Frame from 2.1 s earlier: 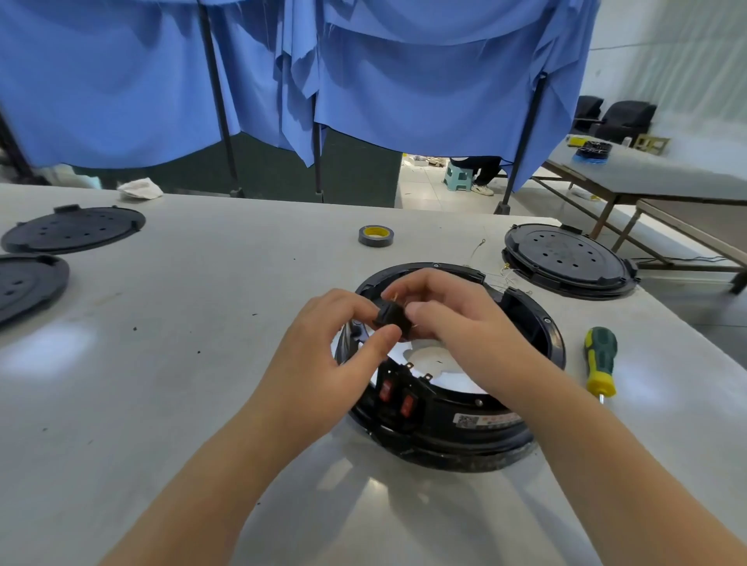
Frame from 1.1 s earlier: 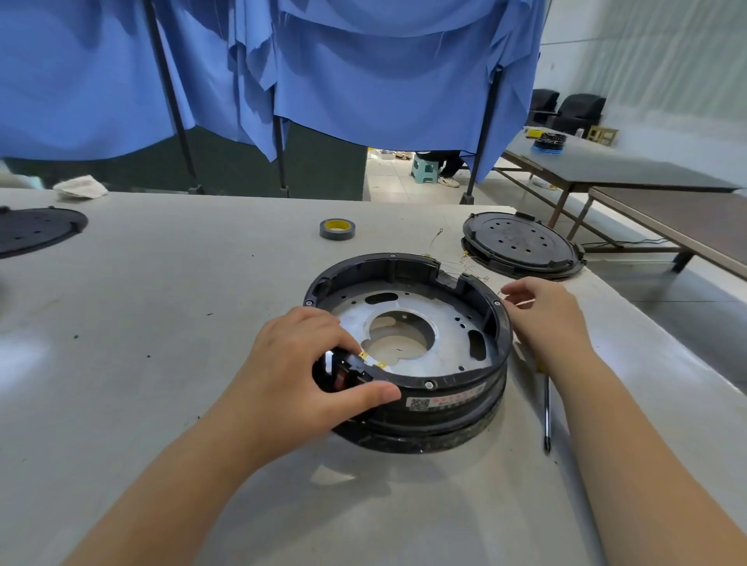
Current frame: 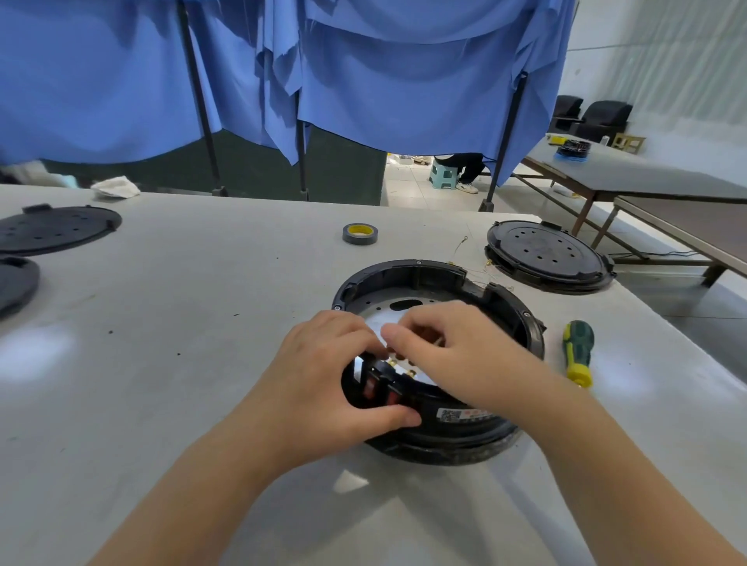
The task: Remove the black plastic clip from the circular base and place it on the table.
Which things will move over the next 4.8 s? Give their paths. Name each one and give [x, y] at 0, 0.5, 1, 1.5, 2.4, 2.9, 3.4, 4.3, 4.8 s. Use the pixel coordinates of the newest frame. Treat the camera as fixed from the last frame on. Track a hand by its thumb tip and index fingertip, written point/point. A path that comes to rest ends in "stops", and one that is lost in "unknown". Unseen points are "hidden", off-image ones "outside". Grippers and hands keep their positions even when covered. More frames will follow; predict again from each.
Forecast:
left hand: [421, 419]/[394, 362] [423, 416]/[398, 366] [447, 427]/[415, 370] [449, 430]/[419, 369] [434, 429]/[391, 339] [420, 427]/[388, 333] stops
right hand: [381, 327]/[397, 361] [391, 309]/[395, 360] [392, 309]/[395, 361] [391, 313]/[395, 363] [365, 323]/[384, 375] [380, 342]/[388, 371] [382, 346]/[387, 371] [375, 345]/[381, 365] [376, 339]/[388, 368]

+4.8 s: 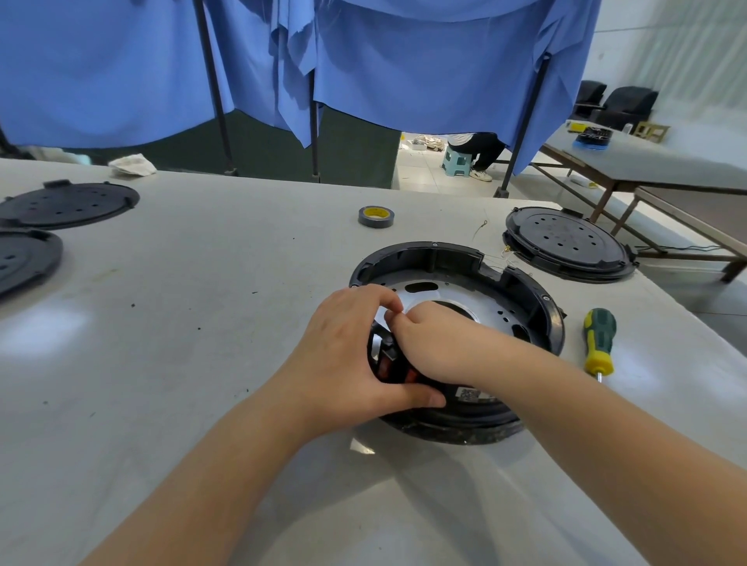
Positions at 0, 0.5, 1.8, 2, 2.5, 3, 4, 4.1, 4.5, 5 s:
round black base with metal plate: [456, 341] [456, 341] [457, 340] [456, 341] [456, 341] [459, 340] [444, 332] stops
black plastic clip with red switch: [386, 365] [386, 364] [389, 369] [388, 371] [412, 305] [568, 256] hidden hidden hidden hidden
left hand: [439, 406]/[409, 313] [442, 404]/[411, 313] [421, 408]/[430, 336] [421, 404]/[425, 346] [441, 385]/[430, 325] [453, 391]/[417, 363] [452, 380]/[414, 357] [452, 389]/[420, 349] [448, 382]/[429, 340] [445, 391]/[423, 347]
right hand: [395, 320]/[407, 349] [395, 322]/[405, 347] [381, 367]/[369, 355] [376, 366]/[367, 353] [414, 289]/[406, 278] [560, 256]/[564, 242] [545, 271]/[547, 248] [510, 267]/[499, 260] [444, 299]/[451, 340] [432, 318]/[448, 350]

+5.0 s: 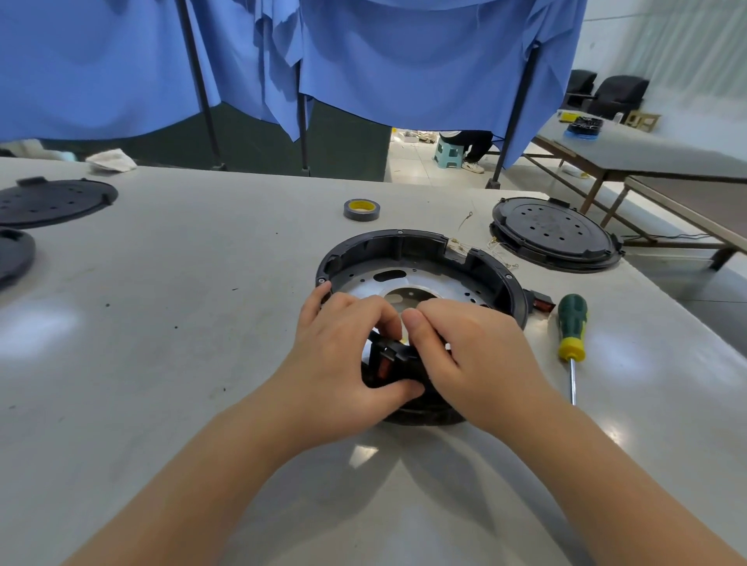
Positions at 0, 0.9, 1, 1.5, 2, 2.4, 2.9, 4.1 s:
black plastic clip with red switch: [385, 365] [385, 365] [385, 365] [385, 366] [384, 366] [384, 365] [382, 360] [378, 335]
left hand: [423, 385]/[402, 341] [422, 386]/[402, 313] [422, 385]/[401, 293] [422, 383]/[396, 272] [423, 381]/[400, 272] [421, 376]/[401, 301] [411, 361]/[361, 373] [372, 326]/[360, 343]
right hand: [409, 311]/[425, 343] [397, 297]/[409, 354] [403, 312]/[428, 348] [380, 310]/[399, 350] [387, 315]/[385, 327] [377, 313]/[394, 350] [377, 318]/[421, 341] [386, 298]/[382, 331]

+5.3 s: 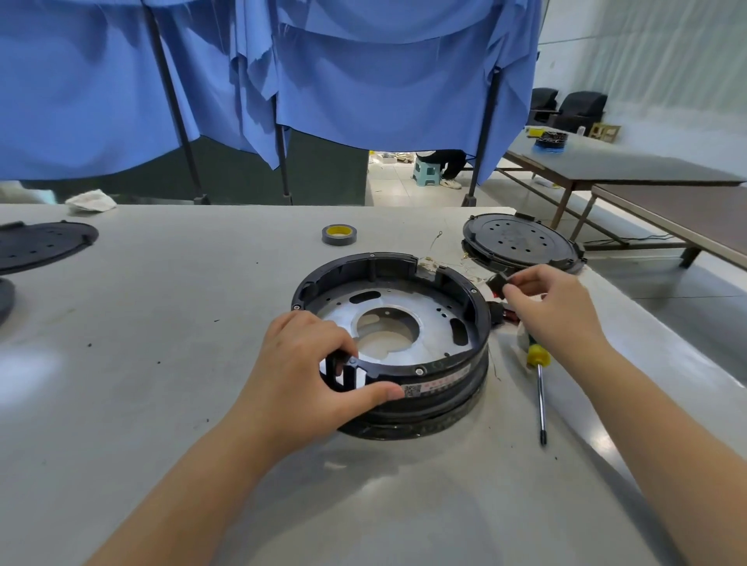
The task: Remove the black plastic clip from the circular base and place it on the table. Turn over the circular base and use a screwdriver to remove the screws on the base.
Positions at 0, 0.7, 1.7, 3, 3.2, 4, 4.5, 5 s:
round black base with metal plate: [391, 343] [383, 338] [352, 305] [324, 245] [303, 252] [345, 286] [367, 303] [366, 324]
black plastic clip with red switch: [498, 285] [487, 302] hidden hidden [489, 301] stops
left hand: [399, 389]/[351, 367] [396, 380]/[348, 362] [336, 314]/[311, 322] [302, 306]/[241, 222] [277, 277]/[209, 214] [246, 274]/[281, 273] [305, 314]/[242, 256] [280, 336]/[264, 270]
right hand: [505, 284]/[507, 283] [495, 304]/[493, 302] [437, 258]/[402, 273] [428, 277]/[389, 270] [396, 306]/[406, 272] [425, 313]/[419, 303] [453, 309]/[433, 312] [442, 322]/[442, 317]

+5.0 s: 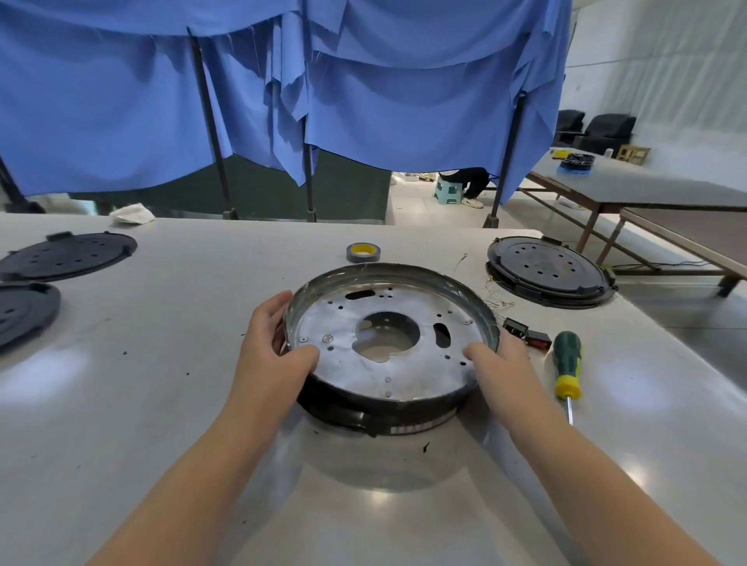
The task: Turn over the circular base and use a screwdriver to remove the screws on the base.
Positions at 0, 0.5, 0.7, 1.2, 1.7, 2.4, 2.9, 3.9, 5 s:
green and yellow screwdriver: [567, 383] [567, 383] [580, 384] [591, 345] [454, 291] [438, 283] [446, 284] [443, 304] [444, 279]
left hand: [305, 354]/[292, 288] [370, 357]/[378, 362] [369, 361]/[368, 382] [368, 363]/[361, 395] [368, 368]/[368, 393] [372, 365]/[368, 394] [373, 364]/[368, 395] [373, 364]/[367, 397] [432, 353]/[444, 356]
right hand: [467, 347]/[466, 342] [538, 348]/[567, 318] [555, 364]/[569, 325] [575, 295]/[552, 288] [469, 216]/[473, 232] [430, 207]/[450, 228] [436, 208]/[453, 230] [418, 279]/[445, 255] [411, 239]/[424, 239]

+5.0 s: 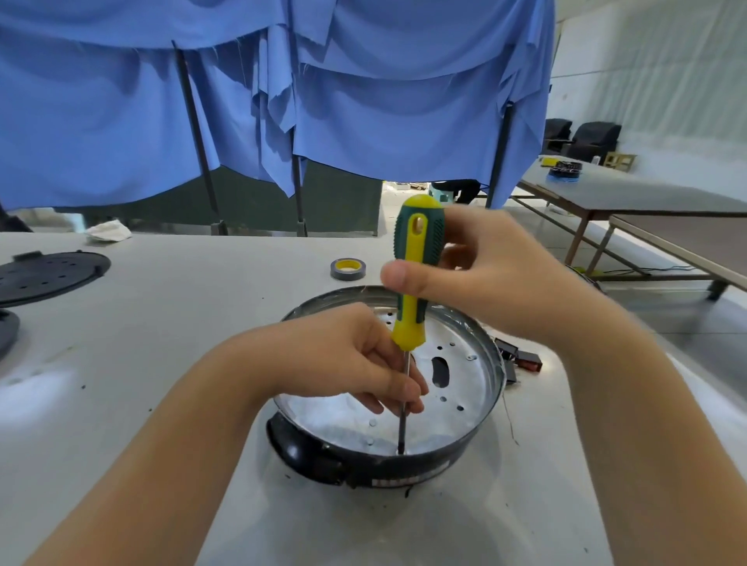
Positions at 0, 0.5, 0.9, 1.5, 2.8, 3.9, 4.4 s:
green and yellow screwdriver: [409, 330] [419, 337] [423, 338] [415, 334] [413, 329] [419, 335] [391, 338]
left hand: [413, 390]/[426, 391] [422, 403]/[420, 407] [424, 405]/[420, 406] [420, 409]/[405, 402] [420, 406]/[421, 399] [433, 408]/[431, 389] [409, 399]/[404, 389]
right hand: [379, 273]/[399, 266] [417, 291]/[399, 255] [433, 278]/[402, 234] [423, 256]/[404, 214] [424, 269]/[401, 217] [409, 308]/[390, 210] [392, 308]/[380, 256]

